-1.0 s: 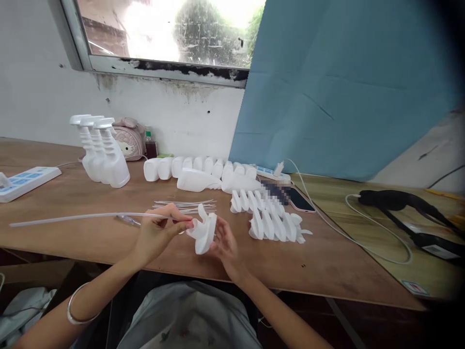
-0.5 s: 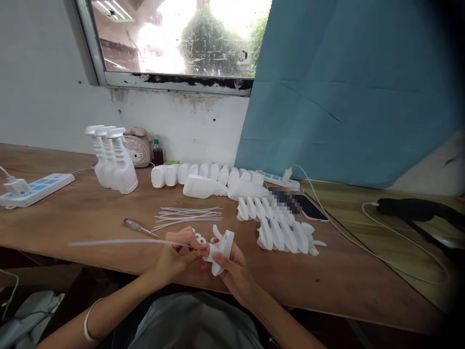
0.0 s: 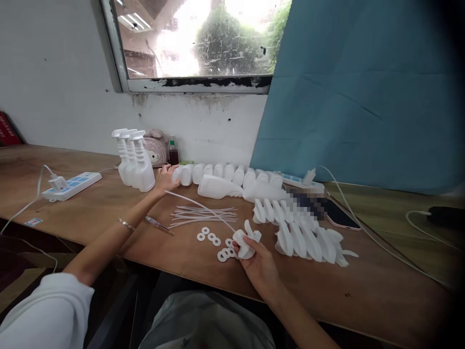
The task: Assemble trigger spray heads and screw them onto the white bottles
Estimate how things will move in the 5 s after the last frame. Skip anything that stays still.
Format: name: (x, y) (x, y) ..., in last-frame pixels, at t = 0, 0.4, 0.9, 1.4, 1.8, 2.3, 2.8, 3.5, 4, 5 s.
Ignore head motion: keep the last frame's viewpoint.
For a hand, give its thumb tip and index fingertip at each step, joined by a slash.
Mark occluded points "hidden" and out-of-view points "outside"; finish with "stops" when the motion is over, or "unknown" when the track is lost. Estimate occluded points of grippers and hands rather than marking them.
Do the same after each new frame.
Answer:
white trigger spray head: (246, 241) (255, 239) (271, 235) (264, 238) (248, 246) (252, 249) (251, 248) (251, 244) (251, 245) (246, 244)
thin white dip tube: (202, 206) (208, 195) (217, 189) (215, 203) hidden hidden hidden hidden hidden hidden
white plastic bottle: (174, 175) (173, 176) (123, 189) (139, 199) (175, 224) (177, 227) (178, 229) (176, 230) (177, 232) (169, 238)
left hand: (180, 179)/(179, 168) (174, 175)/(167, 168) (83, 194)/(88, 181) (101, 197)/(113, 187) (142, 205)/(150, 195) (143, 208)/(151, 197) (143, 210)/(151, 199) (140, 212)/(147, 200) (141, 214)/(148, 201) (127, 231)/(131, 206)
right hand: (244, 236)/(246, 234) (251, 232)/(255, 230) (263, 228)/(270, 223) (257, 232)/(264, 226) (234, 254)/(247, 241) (235, 256)/(248, 245) (234, 255)/(244, 239) (236, 254)/(245, 237) (235, 256)/(244, 237) (232, 252)/(235, 240)

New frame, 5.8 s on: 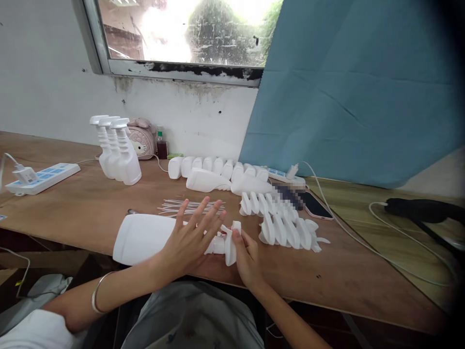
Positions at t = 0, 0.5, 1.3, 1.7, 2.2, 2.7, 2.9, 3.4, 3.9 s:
white trigger spray head: (231, 242) (231, 243) (208, 201) (143, 130) stops
white plastic bottle: (160, 240) (168, 234) (161, 189) (147, 168) stops
white trigger spray head: (267, 229) (267, 229) (267, 229) (267, 229) (267, 229) (259, 225) (248, 229) (220, 233) (216, 246)
white ring gasket: hidden hidden (205, 234) (205, 234) (205, 234) (205, 234) (205, 235) (204, 230) (213, 241)
left hand: (215, 242)/(229, 219) (210, 232)/(212, 228) (167, 195)/(166, 176) (154, 162)/(143, 152) (155, 164)/(132, 150) (198, 236)/(208, 230) (204, 238)/(207, 233) (201, 234)/(208, 230) (206, 250)/(215, 241)
right hand: (232, 231)/(225, 239) (233, 230)/(221, 233) (243, 235)/(230, 219) (228, 237)/(224, 230) (253, 223)/(253, 210) (260, 232)/(254, 218) (246, 233)/(245, 220) (226, 231)/(223, 226) (217, 240)/(213, 236)

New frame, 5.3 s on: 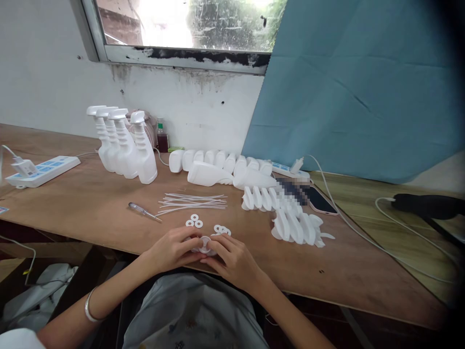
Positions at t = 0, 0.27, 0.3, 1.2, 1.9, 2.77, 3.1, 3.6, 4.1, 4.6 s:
white trigger spray head: (204, 246) (202, 244) (202, 243) (202, 244) (201, 244) (194, 240) stops
thin white dip tube: hidden hidden hidden hidden (191, 203) (208, 207) (271, 176) (236, 182) (236, 183) (241, 187)
left hand: (203, 254)/(203, 247) (203, 252)/(202, 247) (203, 252)/(202, 247) (202, 252)/(202, 248) (203, 250)/(204, 243) (204, 246)/(205, 237) stops
right hand: (205, 257)/(204, 248) (203, 256)/(205, 251) (203, 256)/(205, 251) (203, 255)/(205, 251) (221, 207)/(215, 202) (246, 209)/(242, 214) (215, 215)/(219, 216) (208, 223)/(209, 226) (210, 225)/(208, 228) (208, 228)/(208, 231)

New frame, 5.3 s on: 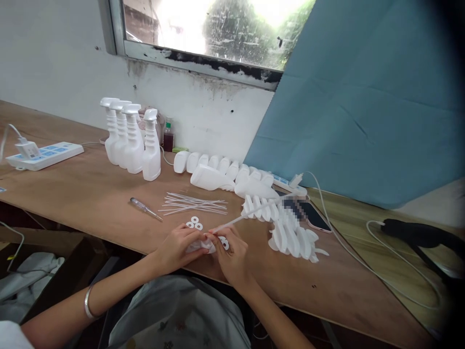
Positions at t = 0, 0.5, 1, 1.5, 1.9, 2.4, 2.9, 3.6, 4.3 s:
white trigger spray head: (204, 245) (235, 227) (254, 229) (289, 233) (292, 231) (301, 233) (279, 230) (248, 247) (249, 245)
thin white dip tube: (257, 208) (230, 194) (236, 186) (246, 186) (235, 193) (240, 194) (236, 213) hidden hidden
white plastic bottle: (181, 162) (181, 162) (181, 160) (145, 155) (138, 167) (133, 172) (157, 197) (178, 219) (179, 217)
left hand: (206, 249)/(208, 241) (206, 198)/(213, 191) (185, 167)/(176, 152) (125, 158)/(115, 139) (94, 161)/(113, 159) (94, 168)/(107, 167) (120, 184)/(137, 178) (145, 202)/(160, 194) (147, 206)/(154, 183)
right hand: (214, 237)/(211, 235) (236, 227)/(240, 219) (254, 224)/(257, 217) (286, 221)/(287, 215) (288, 226)/(292, 218) (299, 229)/(301, 219) (273, 231)/(277, 221) (242, 253)/(246, 240) (237, 247)/(245, 231)

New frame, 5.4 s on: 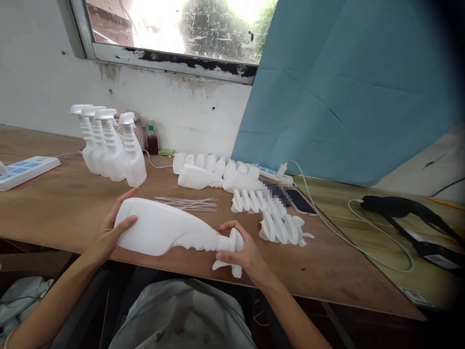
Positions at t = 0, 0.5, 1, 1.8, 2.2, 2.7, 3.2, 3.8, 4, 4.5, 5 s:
white trigger spray head: (231, 251) (231, 258) (231, 244) (228, 232) (217, 244) (231, 236) (200, 150) (135, 123) stops
white plastic bottle: (163, 228) (157, 229) (158, 227) (159, 224) (137, 244) (160, 216) (158, 174) (139, 164) stops
white trigger spray head: (237, 201) (237, 201) (237, 201) (237, 201) (237, 201) (237, 201) (237, 201) (237, 201) (237, 201) (232, 200) (211, 222)
right hand: (217, 252)/(224, 233) (215, 254)/(220, 244) (239, 227)/(223, 223) (231, 229)/(226, 249) (221, 240)/(219, 261) (233, 237)/(229, 256) (240, 239)/(221, 239) (234, 224)/(232, 224) (240, 208)/(233, 203) (228, 208)/(226, 209) (223, 230)/(221, 212)

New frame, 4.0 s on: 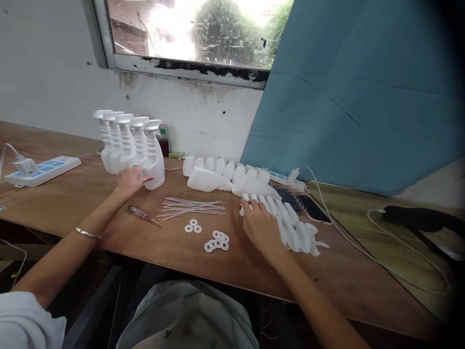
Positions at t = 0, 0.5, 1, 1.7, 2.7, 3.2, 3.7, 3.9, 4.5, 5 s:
white trigger spray head: (246, 204) (241, 204) (221, 224) (199, 245) (200, 248) (205, 247) (206, 248) (205, 247) (199, 248) (201, 249)
thin white dip tube: hidden hidden hidden hidden hidden hidden hidden hidden (191, 210) (195, 198)
left hand: (153, 176)/(138, 177) (206, 244)/(202, 244) (207, 240)/(204, 240) (205, 242)/(206, 235) (203, 256)/(204, 252) (204, 253)/(205, 252) (204, 254)/(207, 245) (205, 255)/(206, 248) (171, 216)/(167, 222) (201, 230)/(197, 229)
right hand: (249, 212)/(242, 208) (237, 212)/(234, 213) (232, 233)/(230, 216) (209, 255)/(209, 235) (209, 259)/(203, 248) (211, 255)/(208, 249) (210, 255)/(208, 244) (209, 256)/(207, 245) (205, 257)/(204, 243) (204, 258)/(203, 238)

